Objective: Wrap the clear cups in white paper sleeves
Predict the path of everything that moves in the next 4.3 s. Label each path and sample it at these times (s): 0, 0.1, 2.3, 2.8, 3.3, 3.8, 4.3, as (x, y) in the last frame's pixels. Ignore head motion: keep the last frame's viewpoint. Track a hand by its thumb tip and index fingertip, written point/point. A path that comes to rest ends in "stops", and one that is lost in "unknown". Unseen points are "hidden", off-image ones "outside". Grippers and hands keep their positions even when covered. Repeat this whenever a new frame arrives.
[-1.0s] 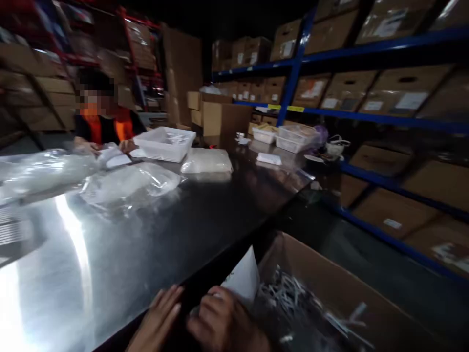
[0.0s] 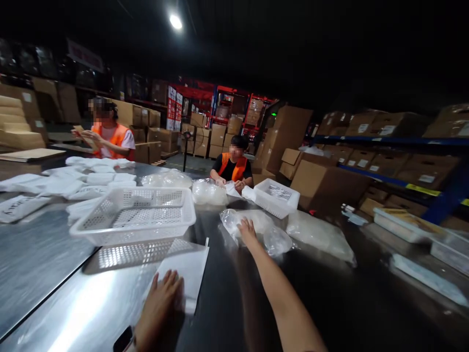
white printed paper sleeve: (183, 272) (182, 271) (193, 284) (197, 290) (201, 296) (202, 306) (198, 300)
clear round cup: hidden hidden hidden (262, 268) (261, 269) (269, 284) outside
clear round cup: hidden hidden hidden (257, 276) (257, 280) (251, 288) (251, 288)
clear plastic bag of cups: (255, 230) (255, 229) (259, 234) (264, 238) stops
left hand: (166, 294)/(181, 279) (171, 292)/(181, 287) (182, 294)/(186, 300) unknown
right hand: (241, 228)/(236, 226) (242, 228)/(236, 229) (257, 234)/(254, 231) (272, 278)/(273, 263) (262, 279)/(256, 272) (277, 291)/(271, 280) outside

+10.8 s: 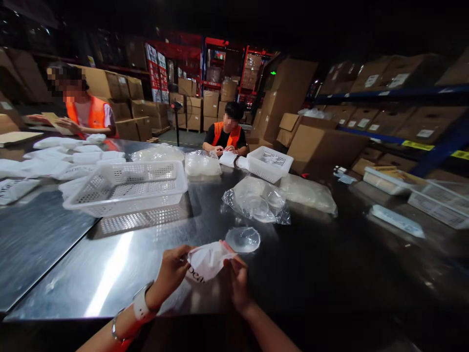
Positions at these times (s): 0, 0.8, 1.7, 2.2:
white printed paper sleeve: (207, 262) (194, 281) (182, 301) (181, 304)
left hand: (195, 259)/(196, 260) (176, 282)/(178, 278) (146, 303)/(154, 319) (147, 297)/(145, 322)
right hand: (224, 256)/(217, 246) (215, 300)/(218, 260) (215, 291)/(209, 306) (210, 285)/(213, 310)

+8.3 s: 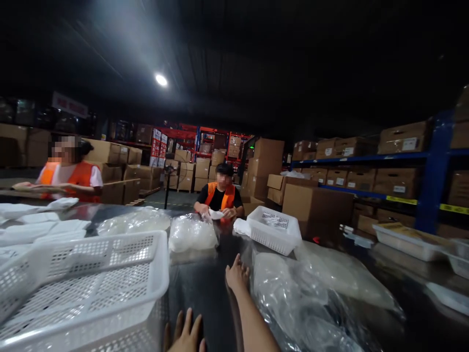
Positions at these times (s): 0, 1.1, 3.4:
stack of white paper sleeves: (243, 228) (238, 242) outside
left hand: (197, 345)/(200, 316) (197, 342)/(200, 317) outside
right hand: (231, 268)/(238, 255) (237, 257)/(252, 249) outside

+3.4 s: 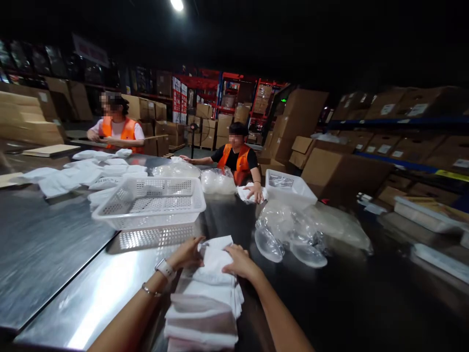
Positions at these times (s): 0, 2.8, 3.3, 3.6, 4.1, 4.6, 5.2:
stack of white paper sleeves: (206, 296) (214, 299) (219, 290) (217, 279) (226, 279) (232, 280) (231, 272)
left hand: (202, 263)/(207, 238) (199, 237)/(196, 245) (211, 282)/(209, 275) (217, 258)/(214, 274) (213, 278)/(223, 275) unknown
right hand: (224, 270)/(223, 249) (216, 276)/(218, 287) (227, 275)/(229, 289) (230, 262)/(225, 270) (237, 254)/(232, 257) (240, 247)/(237, 249) (239, 245)/(238, 233)

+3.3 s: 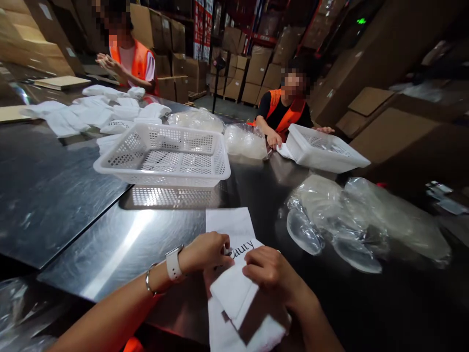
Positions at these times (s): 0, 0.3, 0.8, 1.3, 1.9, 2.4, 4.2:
stack of white paper sleeves: (243, 298) (243, 285) (253, 280) (255, 271) (252, 255) (229, 237) (197, 213)
left hand: (229, 263)/(227, 253) (240, 242)/(233, 258) (233, 263)/(245, 262) unknown
right hand: (250, 263)/(251, 278) (255, 250)/(248, 256) (264, 241)/(257, 241) (269, 231)/(263, 231) (265, 226)/(266, 211) (211, 243)/(218, 221) (351, 245)/(333, 228)

